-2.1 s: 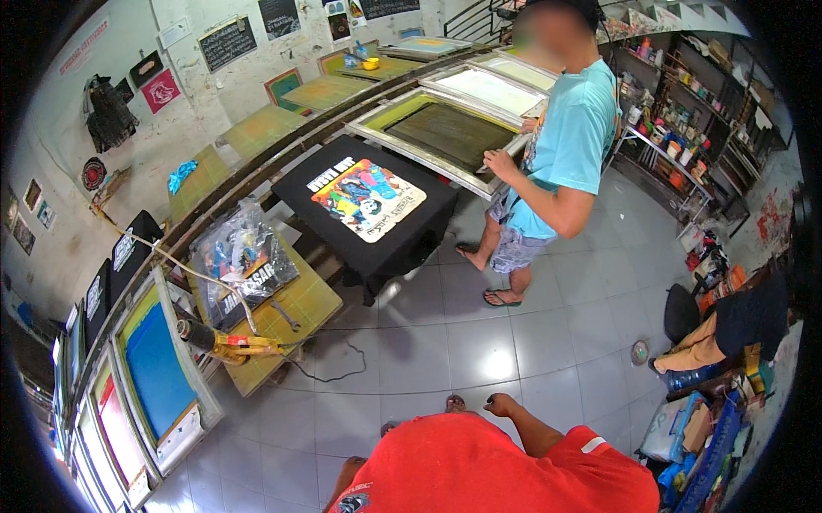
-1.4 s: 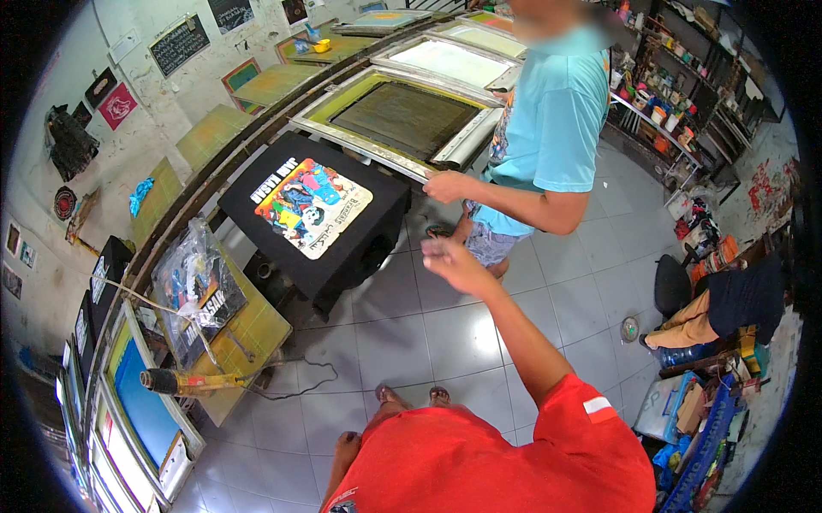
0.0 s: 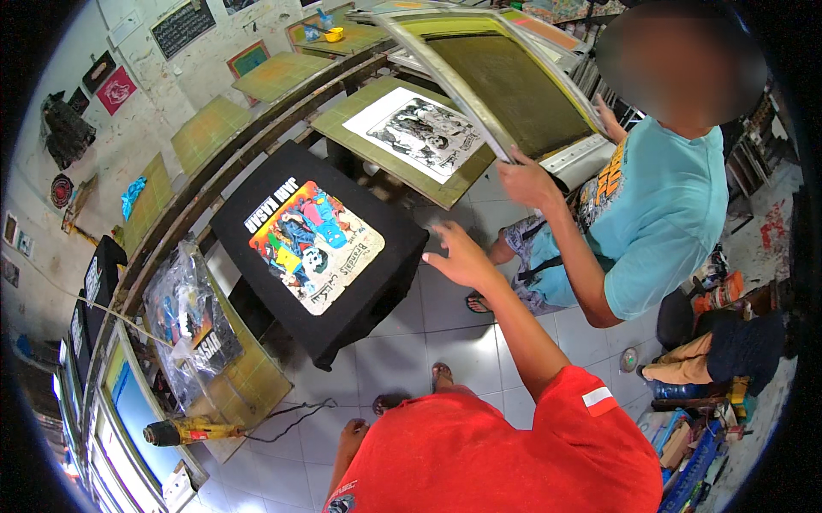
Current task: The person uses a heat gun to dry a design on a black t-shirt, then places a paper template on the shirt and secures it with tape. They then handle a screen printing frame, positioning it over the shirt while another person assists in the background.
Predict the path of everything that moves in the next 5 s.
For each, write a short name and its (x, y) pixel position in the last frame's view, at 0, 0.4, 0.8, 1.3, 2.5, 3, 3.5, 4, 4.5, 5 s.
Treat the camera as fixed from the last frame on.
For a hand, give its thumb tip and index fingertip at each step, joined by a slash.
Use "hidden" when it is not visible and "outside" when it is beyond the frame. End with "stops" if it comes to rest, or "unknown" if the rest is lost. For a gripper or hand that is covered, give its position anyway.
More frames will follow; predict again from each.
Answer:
white paper sheet with black print: (415, 133) (415, 133) (415, 133) (415, 133) (415, 133) (415, 133) (422, 133) (429, 72) (534, 124) (588, 376)
left hand: (368, 426)/(363, 423) (368, 416)/(358, 412) (349, 410)/(344, 417) (328, 365)/(324, 372) (360, 441)/(358, 441) (384, 396)/(382, 400) (398, 382)/(395, 387) (397, 388)/(395, 392) (363, 408)/(362, 410) (454, 377)/(471, 387)
right hand: (428, 259)/(439, 230) (448, 352)/(450, 329) (452, 369)/(456, 359) (410, 330)/(413, 324) (449, 156)/(444, 134) (472, 113)/(472, 113) (491, 137)/(495, 138) (465, 42)/(462, 47) (626, 159)/(613, 151) (649, 414)/(643, 407)

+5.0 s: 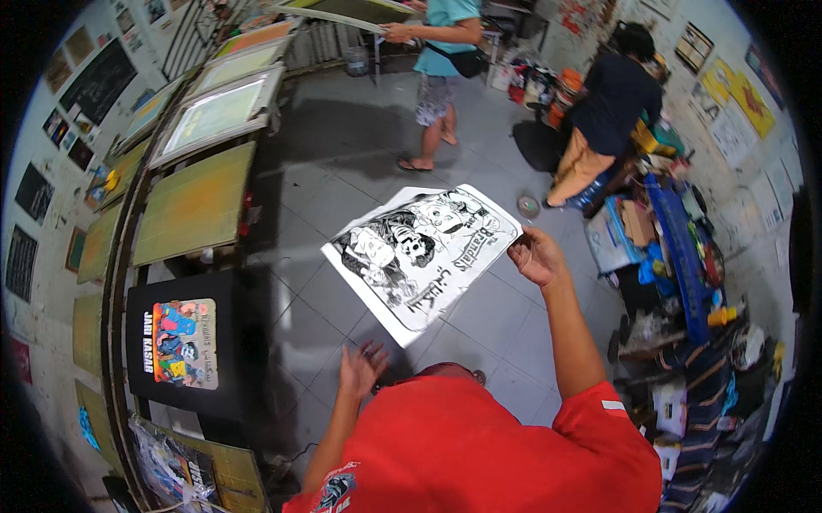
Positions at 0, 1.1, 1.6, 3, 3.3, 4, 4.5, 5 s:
white paper sheet with black print: (419, 254) (602, 392) (599, 482) (631, 448) (631, 448) (631, 448) hidden hidden
left hand: (343, 349)/(371, 345) (439, 333)/(427, 338) (492, 375)/(483, 374) (523, 481)/(511, 479) (521, 490)/(509, 488) (477, 505)/(468, 504) (415, 500)/(413, 501) (382, 506)/(375, 505)
right hand: (524, 227)/(511, 228) (598, 444)/(598, 435) (607, 491)/(605, 483) (606, 474)/(602, 470) (592, 476)/(588, 474) (586, 457)/(580, 459) (521, 431)/(520, 424) (501, 375)/(505, 368)

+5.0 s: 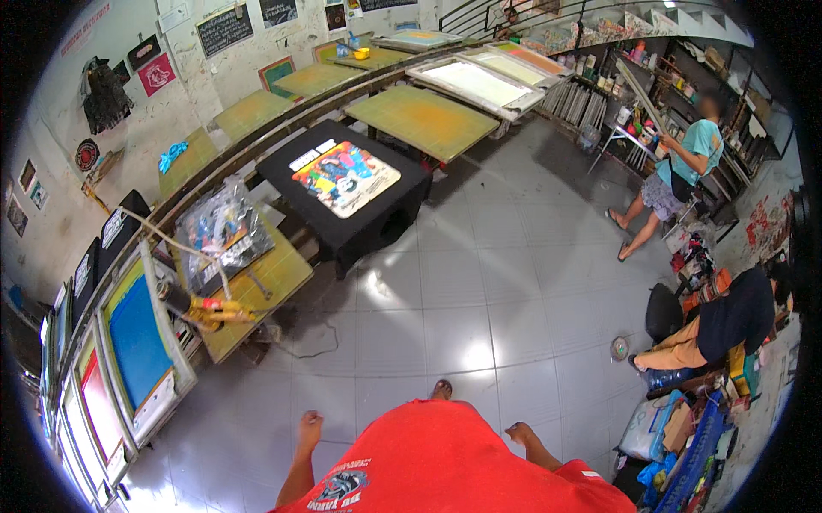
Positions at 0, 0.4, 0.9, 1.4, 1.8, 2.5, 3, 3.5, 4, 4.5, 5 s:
translucent jagged-edged masking strip: hidden hidden hidden hidden hidden (219, 248) (219, 248) (219, 248) (213, 247) (204, 231) (206, 209)
left hand: (321, 418)/(318, 412) (261, 368)/(256, 364) (242, 333)/(237, 332) (246, 329)/(241, 327) (245, 331)/(241, 330) (249, 332)/(243, 330) (268, 267)/(250, 259) (227, 244)/(209, 239) (223, 248)/(214, 247) (205, 235)/(200, 235) (207, 206)/(203, 207)
right hand: (501, 431)/(507, 430) (488, 312)/(494, 309) (476, 368)/(484, 371) (448, 351)/(456, 351) (449, 345)/(456, 345) (454, 339)/(460, 338) (461, 342)/(467, 342) (499, 309)/(504, 311) (458, 308)/(465, 308) (479, 323)/(486, 327) (471, 291)/(476, 292)

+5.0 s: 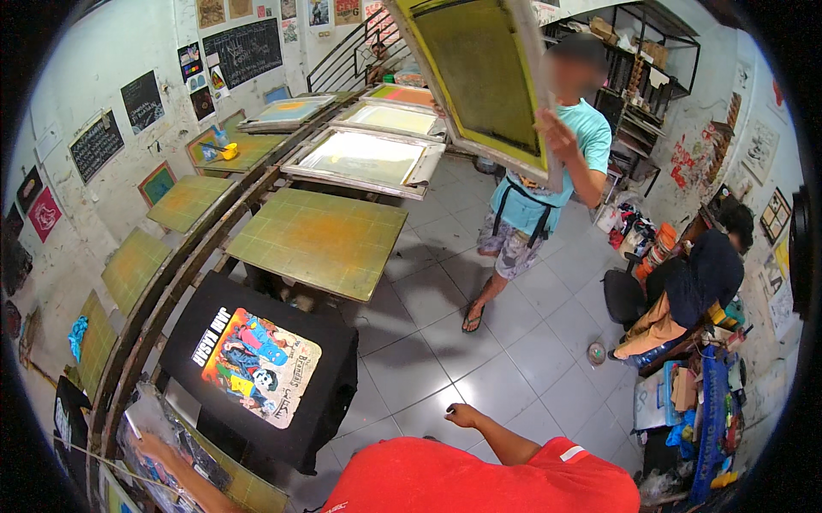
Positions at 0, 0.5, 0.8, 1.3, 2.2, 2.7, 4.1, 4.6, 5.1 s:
translucent jagged-edged masking strip: (139, 430) (280, 407) (322, 419) (280, 408) (273, 396) (268, 383) (185, 283) (231, 356) (252, 366)
left hand: (137, 428)/(134, 427) (276, 405)/(281, 397) (298, 415)/(300, 406) (254, 434)/(255, 428) (254, 438)/(255, 440) (253, 424)/(255, 426) (179, 301)/(174, 292) (224, 375)/(205, 364) (245, 383)/(247, 374)
right hand: (443, 417)/(448, 411) (361, 406)/(353, 385) (349, 418)/(341, 406) (318, 380)/(312, 365) (294, 357)/(290, 350) (288, 338)/(285, 332) (204, 265)/(197, 292) (239, 348)/(241, 356) (251, 349)/(245, 356)

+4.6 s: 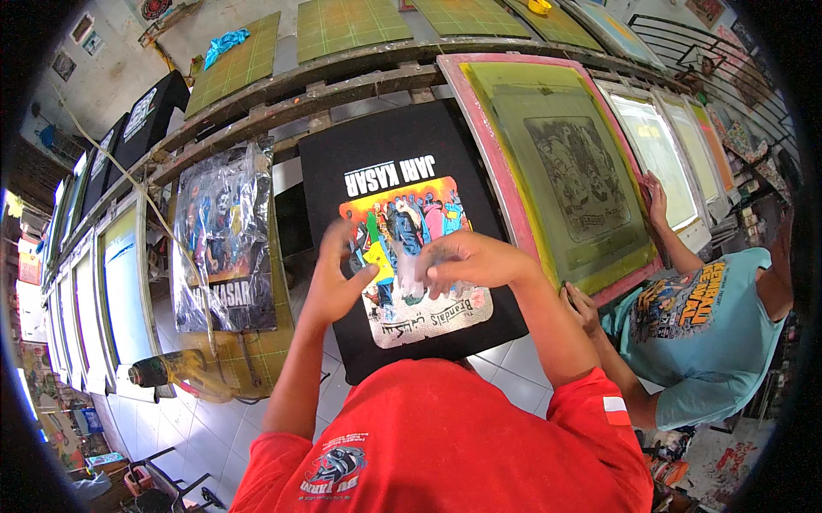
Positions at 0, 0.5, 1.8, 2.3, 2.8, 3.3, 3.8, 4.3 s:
translucent jagged-edged masking strip: (408, 267) (413, 275) (393, 204) (392, 204) (397, 181) (401, 223) (405, 224) (402, 207)
left hand: (375, 268)/(358, 228) (386, 281)/(394, 262) (341, 212)/(339, 214) (343, 217)/(339, 220) (352, 180)/(353, 178) (401, 191)/(413, 190) (394, 201)/(417, 205) (356, 218)/(354, 213)
right hand: (432, 276)/(421, 281) (439, 276)/(421, 269) (449, 182)/(447, 179) (449, 187)/(446, 183) (417, 151)/(402, 138) (417, 198)/(413, 185) (425, 198)/(424, 182) (450, 183)/(451, 182)

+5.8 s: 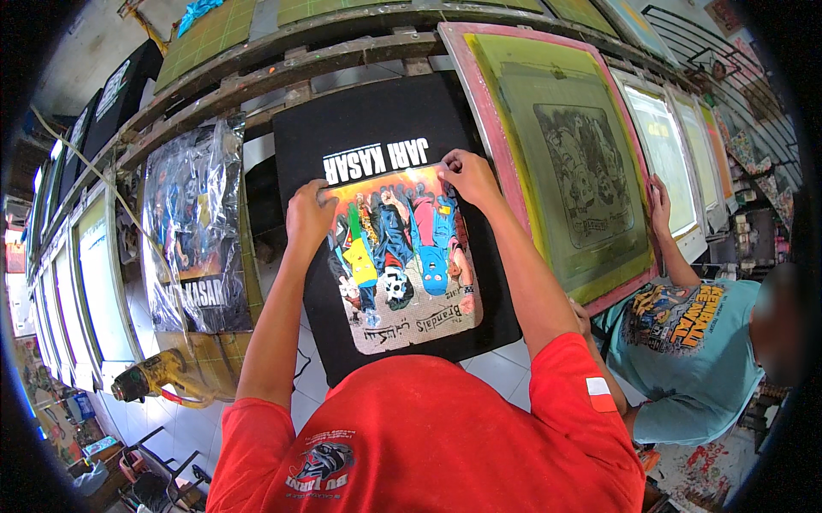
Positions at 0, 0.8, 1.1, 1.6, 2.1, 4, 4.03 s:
left hand: (331, 201)/(324, 184) (329, 214)/(327, 191) (334, 219)/(332, 199) (329, 223)/(330, 201) (326, 223)/(324, 202) (329, 226)/(322, 196) (329, 226)/(322, 196)
right hand: (441, 174)/(447, 166) (460, 172)/(459, 160) (455, 194)/(449, 173) (454, 195)/(453, 174) (450, 188)/(453, 173) stops

